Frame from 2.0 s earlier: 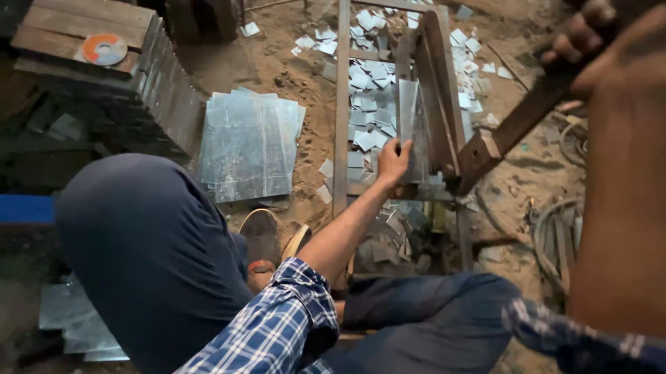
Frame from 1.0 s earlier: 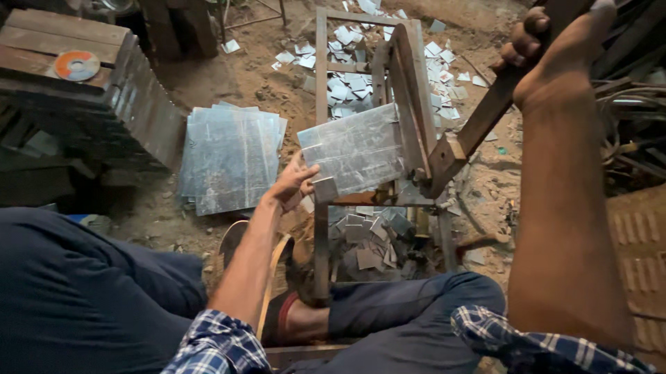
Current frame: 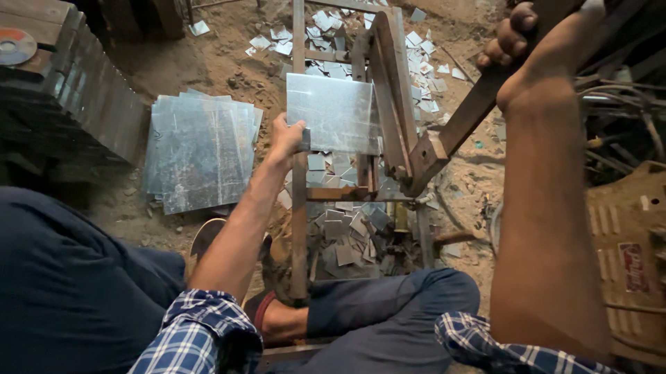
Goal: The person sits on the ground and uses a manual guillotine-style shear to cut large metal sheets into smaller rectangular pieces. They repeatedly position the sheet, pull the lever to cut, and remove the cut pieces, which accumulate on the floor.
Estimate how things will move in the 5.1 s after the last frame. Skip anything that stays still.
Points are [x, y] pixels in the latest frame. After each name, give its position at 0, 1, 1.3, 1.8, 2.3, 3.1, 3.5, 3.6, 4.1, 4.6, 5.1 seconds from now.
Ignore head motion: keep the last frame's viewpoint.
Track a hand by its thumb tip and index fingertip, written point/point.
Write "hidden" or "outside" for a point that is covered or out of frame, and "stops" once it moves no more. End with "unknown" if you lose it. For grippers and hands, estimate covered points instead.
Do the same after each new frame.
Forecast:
notched metal sheet: [333, 114] [333, 108] [333, 107] [334, 111] [333, 111] [349, 136] [373, 130] [373, 126] [368, 120] stops
shear lever handle: [485, 91] [484, 92] [485, 91] [470, 260] [485, 262] [492, 94] [487, 95] [486, 97] stops
left hand: [305, 119]/[301, 113] [305, 116]/[301, 107] [306, 115]/[300, 106] [310, 113]/[305, 103] [303, 117]/[302, 119] [327, 139]/[325, 139] [367, 133]/[363, 133] [367, 132]/[363, 133] [361, 128]/[356, 129] [361, 124]/[356, 125] [363, 122]/[356, 123]
right hand: outside/[538, 41] outside/[538, 38] [592, 8]/[538, 41] [533, 290]/[492, 308] [562, 270]/[516, 284] [614, 22]/[543, 57] [610, 9]/[540, 52] [611, 10]/[541, 52] [614, 15]/[540, 58] [611, 14]/[541, 59] [616, 27]/[543, 69]

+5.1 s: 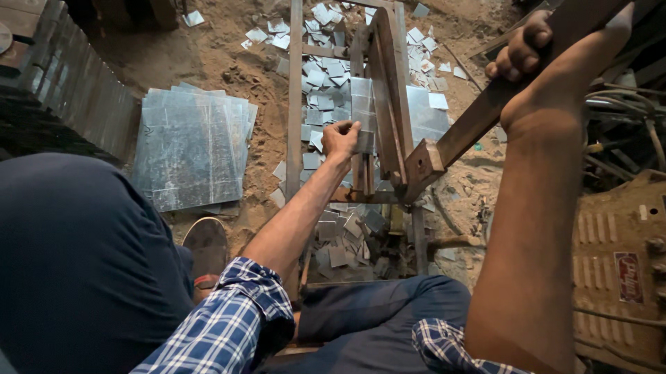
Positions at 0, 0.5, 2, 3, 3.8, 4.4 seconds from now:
notched metal sheet: [364, 114] [366, 113] [360, 106] [326, 166] [324, 204] [315, 214]
shear lever handle: [489, 104] [459, 306] [594, 20] [467, 119] stops
left hand: [360, 121]/[354, 121] [359, 112]/[346, 116] [363, 114]/[357, 119] [299, 121]/[290, 120] [290, 190]/[296, 180] [296, 229]/[295, 213]
right hand: [628, 31]/[549, 73] [551, 282]/[496, 296] [565, 77]/[526, 55] [391, 229]/[387, 224] [346, 202]/[365, 201] [344, 215]/[349, 212]

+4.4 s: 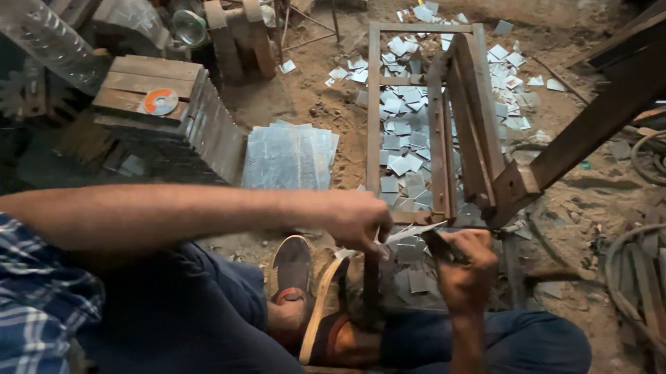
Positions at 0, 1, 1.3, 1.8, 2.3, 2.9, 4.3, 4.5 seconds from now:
notched metal sheet: [401, 236] [404, 224] [403, 239] [391, 246] [394, 245] [398, 246] [399, 244] [402, 241]
left hand: [383, 249]/[381, 234] [402, 210]/[408, 204] [394, 227]/[398, 223] [383, 245]/[374, 240] [385, 235]/[382, 227] [392, 239]/[385, 234] [393, 236]/[381, 226] [388, 233]/[377, 224]
right hand: [431, 238]/[436, 235] [480, 260]/[447, 248] [423, 253]/[424, 252] [410, 257]/[410, 250] [415, 263]/[420, 251] [434, 247]/[431, 259] [431, 247]/[424, 256] [429, 248]/[434, 250]

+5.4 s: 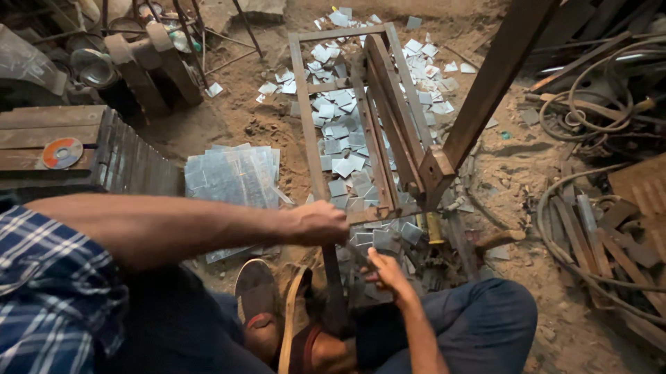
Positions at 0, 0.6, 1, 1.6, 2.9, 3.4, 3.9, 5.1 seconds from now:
notched metal sheet: [349, 247] [338, 244] [346, 244] [316, 234] [307, 232] [302, 183] [297, 194] [344, 230]
left hand: [340, 243]/[333, 238] [326, 247]/[327, 242] [333, 238]/[324, 235] [328, 204]/[323, 203] [330, 180]/[314, 177] [292, 136]/[292, 147] [287, 145]/[277, 151] [336, 226]/[343, 208]
right hand: [368, 247]/[361, 259] [366, 247]/[359, 258] [373, 240]/[363, 252] [402, 231]/[388, 232] [401, 231]/[380, 238] [341, 248]/[323, 253] [330, 266]/[334, 233] [360, 236]/[363, 234]

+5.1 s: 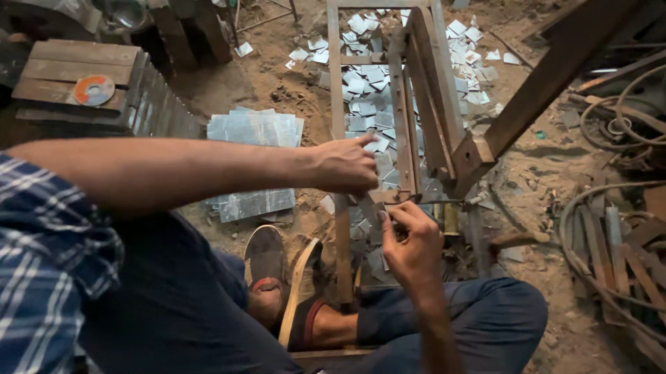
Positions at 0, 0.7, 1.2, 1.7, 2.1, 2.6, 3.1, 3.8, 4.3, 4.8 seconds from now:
left hand: [357, 202]/[366, 184] [363, 193]/[355, 183] [359, 200]/[358, 184] [360, 196]/[358, 183] [357, 194]/[350, 185] [359, 192]/[363, 178] [365, 194]/[365, 181] stops
right hand: [383, 213]/[386, 212] [398, 200]/[392, 207] [381, 218]/[386, 205] [389, 199]/[395, 211] [400, 190]/[391, 207] [390, 201]/[387, 207] [401, 196]/[400, 211] [384, 202]/[382, 202] [392, 196]/[393, 206] [395, 202]/[388, 210]

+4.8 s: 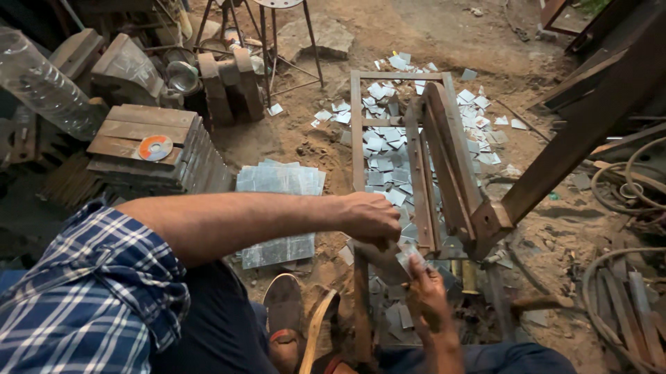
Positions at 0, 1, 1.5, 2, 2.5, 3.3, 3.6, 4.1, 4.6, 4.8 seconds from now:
notched metal sheet: [381, 258] [381, 258] [380, 266] stops
left hand: [386, 249]/[382, 240] [375, 249]/[371, 243] [373, 250]/[368, 245] [372, 255]/[366, 249] [379, 254]/[372, 244] [378, 256]/[373, 249] [379, 252]/[373, 246] [380, 258]/[378, 246] [384, 261]/[388, 251] [384, 257]/[388, 244]
right hand: [414, 259]/[407, 267] [408, 260]/[401, 266] [399, 269]/[402, 266] [411, 269]/[404, 273] [401, 272]/[400, 276] [405, 278]/[402, 292] [406, 278]/[408, 282] [417, 277]/[411, 283] [422, 271]/[413, 285] [420, 274]/[418, 282]

